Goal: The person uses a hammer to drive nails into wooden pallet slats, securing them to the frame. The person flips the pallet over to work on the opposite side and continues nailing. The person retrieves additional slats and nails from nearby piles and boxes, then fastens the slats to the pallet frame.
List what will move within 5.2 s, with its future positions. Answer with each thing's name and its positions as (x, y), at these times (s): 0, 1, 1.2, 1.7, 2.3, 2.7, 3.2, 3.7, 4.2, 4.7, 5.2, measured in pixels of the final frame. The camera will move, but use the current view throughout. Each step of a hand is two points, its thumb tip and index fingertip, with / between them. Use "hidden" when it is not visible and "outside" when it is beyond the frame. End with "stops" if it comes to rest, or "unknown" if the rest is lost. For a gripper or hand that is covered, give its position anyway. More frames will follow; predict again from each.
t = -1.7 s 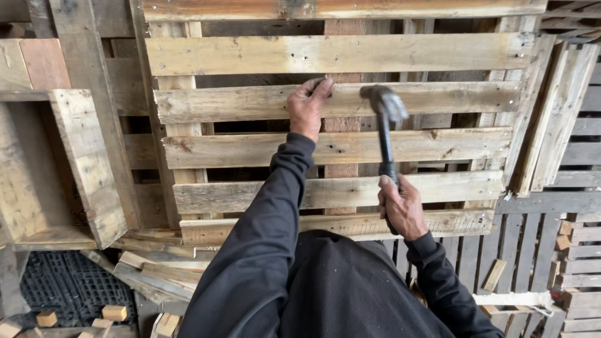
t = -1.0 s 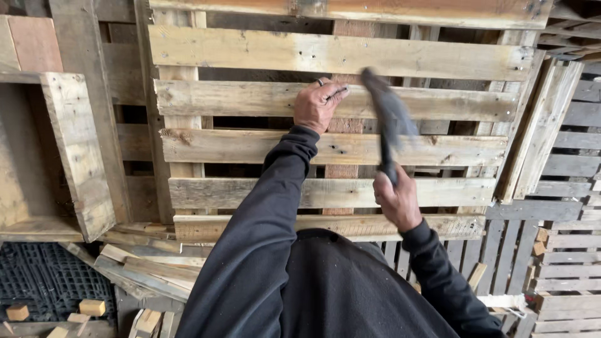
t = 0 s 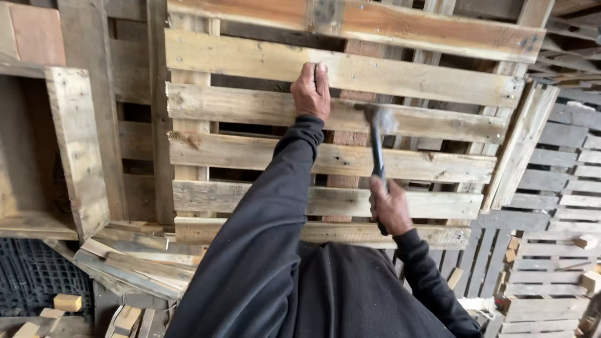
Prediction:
claw hammer with black handle: (377, 158) (397, 179) (407, 188) (402, 185) (388, 182) (408, 195) (380, 176) (384, 178) (402, 180) (376, 217) (380, 216)
bunch of metal nails: (316, 69) (327, 142) (331, 153) (334, 132) (345, 135) (319, 85) (320, 86) (326, 88) (318, 173) (321, 160) (337, 161)
left hand: (322, 63)/(321, 71) (326, 128)/(334, 131) (332, 138)/(345, 132) (345, 133)/(346, 132) (353, 134)/(352, 127) (326, 78)/(326, 76) (325, 82)/(322, 73) (334, 78)/(331, 84) (315, 149)/(324, 152) (336, 166)/(335, 161) (347, 163)/(347, 154)
right hand: (380, 176)/(377, 186) (389, 206)/(383, 212) (393, 217)/(385, 217) (392, 212)/(387, 215) (387, 212)/(386, 217) (393, 218)/(392, 210) (387, 201)/(387, 211) (386, 208)/(385, 216) (393, 207)/(388, 214) (371, 244)/(368, 253) (374, 249)/(369, 252)

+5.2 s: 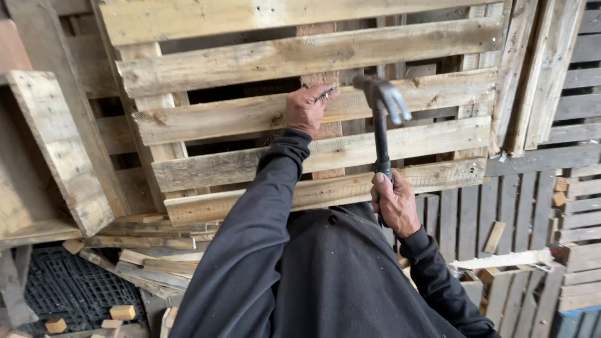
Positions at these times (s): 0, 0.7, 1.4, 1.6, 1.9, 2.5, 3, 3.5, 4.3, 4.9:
claw hammer with black handle: (381, 141) (438, 167) (594, 140) (563, 210) (497, 108) (417, 130) (374, 158) (350, 159) (530, 249) (405, 204)
bunch of metal nails: (324, 94) (292, 69) (294, 68) (295, 68) (292, 70) (282, 86) (306, 107) (309, 114) (274, 75) (272, 75)
left hand: (335, 94)/(333, 84) (296, 60)/(298, 65) (296, 61)/(297, 68) (298, 63)/(297, 71) (299, 58)/(298, 65) (299, 79)/(298, 78) (316, 105)/(314, 97) (319, 111)/(319, 103) (276, 66)/(277, 72) (273, 64)/(277, 76)
right hand: (380, 176)/(378, 185) (375, 183)/(375, 173) (522, 157)/(483, 159) (491, 167)/(457, 155) (435, 174)/(421, 170) (389, 176)/(385, 170) (363, 186)/(361, 190) (343, 191)/(346, 196) (475, 256)/(444, 206) (363, 186)/(362, 177)

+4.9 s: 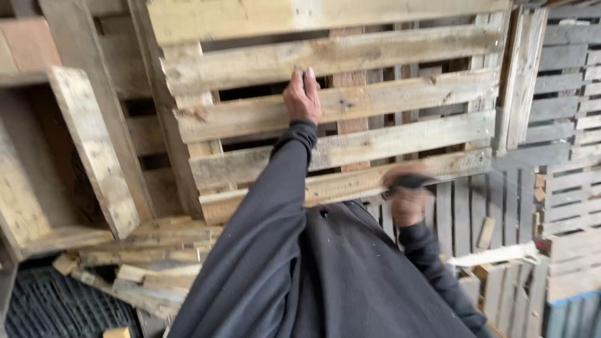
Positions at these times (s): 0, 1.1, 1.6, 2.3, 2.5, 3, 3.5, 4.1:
claw hammer with black handle: (437, 183) (385, 160) (393, 142) (404, 146) (403, 134) (466, 94) (543, 82) (588, 99)
bunch of metal nails: (305, 77) (329, 154) (337, 164) (326, 129) (328, 131) (308, 126) (283, 109) (275, 111)
left hand: (308, 67)/(309, 78) (325, 137)/(329, 135) (325, 153)/(332, 154) (331, 117)/(326, 114) (332, 119)/(329, 115) (311, 116)/(307, 106) (285, 98)/(282, 103) (275, 101)/(272, 100)
right hand: (399, 170)/(393, 164) (401, 185)/(404, 192) (409, 168)/(407, 170) (417, 167)/(420, 168) (425, 164)/(422, 164) (464, 155)/(447, 154) (526, 129)/(495, 117) (502, 139)/(459, 124)

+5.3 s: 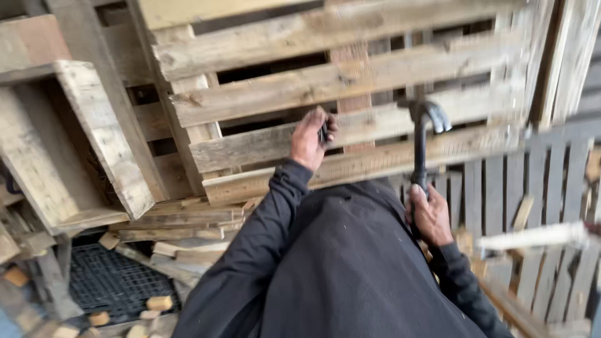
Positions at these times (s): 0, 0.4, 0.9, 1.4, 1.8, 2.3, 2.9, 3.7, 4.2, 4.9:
claw hammer with black handle: (420, 155) (406, 182) (415, 187) (497, 162) (433, 162) (425, 161) (417, 174) (403, 200) (398, 201) (545, 336)
bunch of metal nails: (323, 132) (356, 133) (355, 133) (322, 108) (332, 104) (333, 101) (324, 100) (350, 148) (354, 161) (318, 142)
left hand: (317, 110)/(324, 118) (366, 136)/(365, 131) (366, 137)/(370, 127) (329, 98)/(326, 102) (335, 102)/(330, 93) (337, 97)/(334, 93) (334, 95)/(331, 95) (365, 149)/(361, 146) (365, 164)/(364, 156) (329, 140)/(328, 134)
right hand: (415, 188)/(412, 196) (392, 209)/(387, 217) (406, 220)/(401, 225) (468, 206)/(452, 209) (432, 196)/(426, 207) (428, 199)/(419, 208) (409, 205)/(403, 210) (398, 224)/(394, 230) (393, 229)/(389, 235) (495, 325)/(468, 287)

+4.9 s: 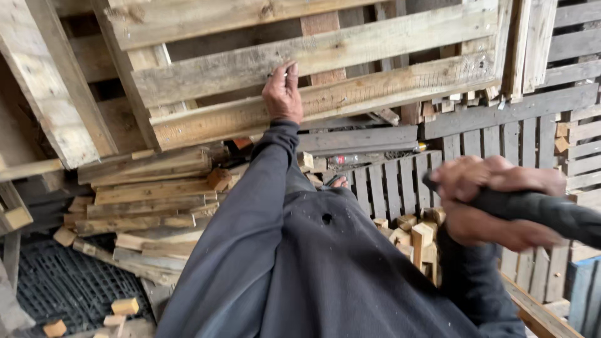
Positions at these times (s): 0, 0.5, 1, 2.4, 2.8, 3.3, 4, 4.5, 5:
claw hammer with black handle: (545, 208) (587, 156) (385, 143) (371, 137) (374, 153) (370, 150) (539, 148) (442, 93) (371, 132)
bunch of metal nails: (285, 72) (288, 68) (278, 73) (287, 88) (324, 95) (333, 103) (295, 67) (293, 63) (310, 154)
left hand: (296, 68)/(296, 64) (297, 63)/(294, 62) (282, 66)/(285, 63) (310, 85)/(302, 83) (336, 97)/(334, 90) (342, 105)/(343, 96) (300, 64)/(296, 61) (299, 51)/(297, 51) (300, 131)/(310, 134)
right hand: (486, 213)/(453, 180) outside/(568, 168) (388, 174)/(390, 175) (367, 166)/(380, 157) (358, 180)/(362, 180) (373, 177)/(365, 184) (475, 153)/(460, 164) (423, 145)/(413, 155) (375, 152)/(377, 165)

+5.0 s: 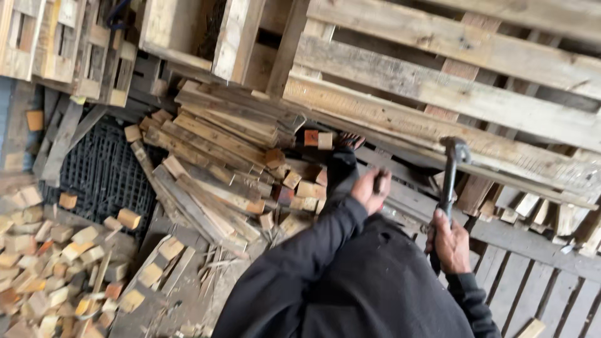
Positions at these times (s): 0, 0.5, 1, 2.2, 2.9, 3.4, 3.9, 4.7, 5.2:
claw hammer with black handle: (447, 192) (399, 161) (384, 88) (206, 36) (205, 50) stops
six-slat wooden pallet: (470, 47) (470, 47) (470, 47) (470, 47) (494, 30) outside outside outside outside
bunch of metal nails: (379, 182) (274, 82) hidden hidden hidden hidden hidden hidden hidden
left hand: (383, 159)/(391, 165) (260, 65)/(263, 67) (215, 2)/(196, 6) (212, 42)/(200, 39) (330, 125)/(332, 129) outside outside (558, 139)/(581, 81) (438, 192)/(449, 142)
right hand: (439, 213)/(432, 226) (417, 182)/(420, 194) (396, 116)/(399, 130) (442, 161)/(462, 152) (485, 169)/(501, 161) outside unknown

